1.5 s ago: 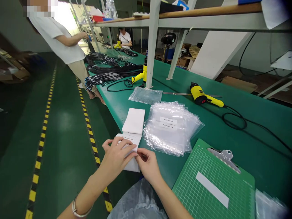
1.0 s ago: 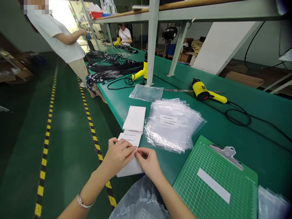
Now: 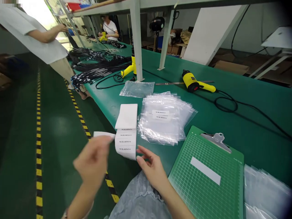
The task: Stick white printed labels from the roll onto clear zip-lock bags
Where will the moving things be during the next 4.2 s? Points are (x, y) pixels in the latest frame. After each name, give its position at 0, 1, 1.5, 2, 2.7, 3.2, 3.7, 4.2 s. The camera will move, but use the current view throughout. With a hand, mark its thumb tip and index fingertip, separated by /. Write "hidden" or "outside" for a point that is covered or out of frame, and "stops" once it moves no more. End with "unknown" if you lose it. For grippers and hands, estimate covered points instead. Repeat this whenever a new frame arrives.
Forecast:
folded strip of white labels: (126, 130) (134, 125) (138, 122) stops
white printed label: (173, 190) outside outside (225, 195) (222, 186) (221, 186) (239, 184) (221, 175)
clear zip-lock bag: hidden outside (216, 192) (208, 179) (207, 173) stops

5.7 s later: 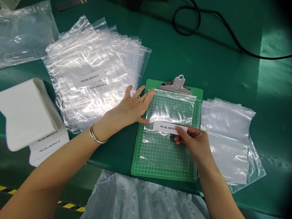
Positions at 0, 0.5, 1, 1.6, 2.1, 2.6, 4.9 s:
folded strip of white labels: (33, 122) (33, 122) (33, 122) (33, 122) (33, 122) (33, 122) outside
white printed label: (170, 128) (170, 128) (170, 128) (169, 128) (167, 127) (166, 126) (91, 80)
clear zip-lock bag: (169, 130) (169, 130) (169, 130) (168, 130) (164, 131) (165, 129) (91, 90)
left hand: (150, 120)/(158, 91) (152, 120)/(159, 90) (151, 120)/(158, 91) (149, 120)/(157, 90) (157, 133)/(165, 115) (155, 142)/(165, 128) outside
right hand: (176, 127)/(173, 128) (176, 127)/(173, 128) (176, 126)/(173, 128) (174, 126)/(171, 127) (174, 125)/(171, 128) (186, 124)/(179, 130) unknown

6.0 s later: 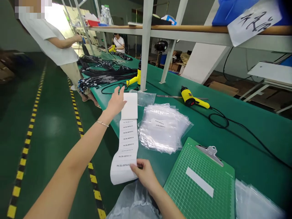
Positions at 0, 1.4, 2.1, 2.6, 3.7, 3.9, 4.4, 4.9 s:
folded strip of white labels: (127, 136) (138, 129) (134, 134) (134, 135) stops
white printed label: (125, 165) (131, 156) (129, 160) (130, 160) (130, 160) (129, 159) (129, 160) (127, 158)
left hand: (125, 103)/(125, 91) (146, 163)/(146, 158) (135, 158)/(137, 159) (136, 159)/(137, 157) (135, 159)/(139, 160) (135, 157)/(137, 158) (135, 158)/(137, 160) (134, 157)/(135, 157)
right hand: (129, 164)/(128, 167) (132, 158)/(130, 154) (135, 161)/(131, 161) stops

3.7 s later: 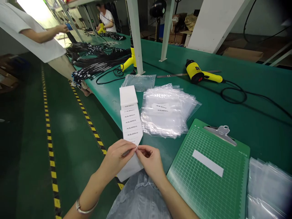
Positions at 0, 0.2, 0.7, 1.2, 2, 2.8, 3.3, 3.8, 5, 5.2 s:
folded strip of white labels: (131, 123) (131, 124) (131, 124) (131, 124) (131, 124) hidden hidden (138, 110) stops
white printed label: (130, 150) (129, 149) (129, 150) (127, 148) (116, 135) outside outside outside (248, 138) (249, 138)
clear zip-lock bag: hidden hidden hidden hidden hidden outside outside (225, 173) (217, 161) (217, 161)
left hand: (134, 148)/(139, 149) (134, 147)/(136, 147) (134, 147)/(137, 149) (134, 146)/(135, 145) (119, 138)/(120, 140) (262, 201)/(264, 196) outside/(289, 209) (201, 168)/(209, 158) (197, 145)/(207, 128) (196, 150)/(205, 127)
right hand: (136, 150)/(133, 149) (136, 149)/(132, 149) (135, 150)/(131, 149) (135, 150)/(131, 149) (148, 157)/(146, 150) outside unknown

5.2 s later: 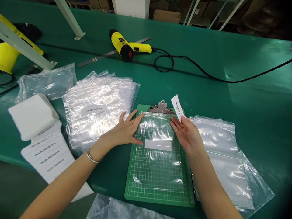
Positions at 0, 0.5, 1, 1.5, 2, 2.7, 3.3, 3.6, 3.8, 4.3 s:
white printed label: (177, 108) (178, 108) (183, 107) (182, 108) (184, 115) (156, 144) stops
right hand: (181, 115)/(182, 116) (182, 114)/(182, 115) (187, 116)/(186, 115) (185, 117)/(185, 116) (188, 121)/(190, 124) (166, 144)/(169, 145) stops

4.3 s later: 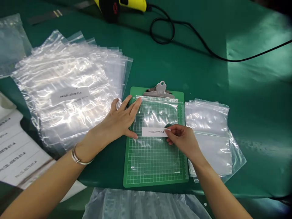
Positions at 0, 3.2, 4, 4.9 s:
folded strip of white labels: (16, 146) (32, 160) (4, 179) (7, 149)
white printed label: (155, 132) (67, 93) stops
clear zip-lock bag: (156, 135) (70, 103) stops
white printed label: hidden (56, 196) (44, 209) (40, 215)
left hand: (137, 133)/(143, 99) (1, 214)/(1, 206) outside/(35, 218) unknown
right hand: (163, 130)/(165, 132) (126, 202)/(121, 182) outside outside

